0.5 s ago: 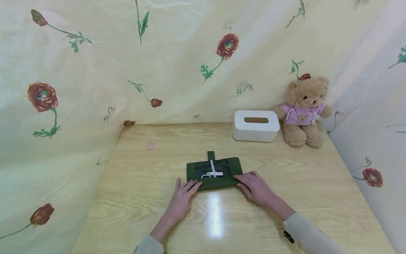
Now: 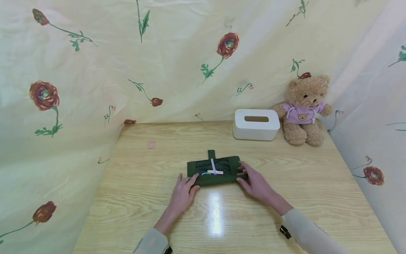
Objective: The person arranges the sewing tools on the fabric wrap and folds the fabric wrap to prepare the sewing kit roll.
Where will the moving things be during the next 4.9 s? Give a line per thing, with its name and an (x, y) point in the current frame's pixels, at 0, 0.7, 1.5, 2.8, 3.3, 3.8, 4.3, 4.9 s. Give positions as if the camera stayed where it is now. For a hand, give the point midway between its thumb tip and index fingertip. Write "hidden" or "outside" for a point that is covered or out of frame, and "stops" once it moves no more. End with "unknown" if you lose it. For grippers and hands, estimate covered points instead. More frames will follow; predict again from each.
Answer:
left hand: (205, 180) (201, 165) (203, 163) (215, 173) (212, 168) stops
right hand: (244, 170) (243, 161) (240, 158) (222, 152) (220, 159) (220, 165) stops

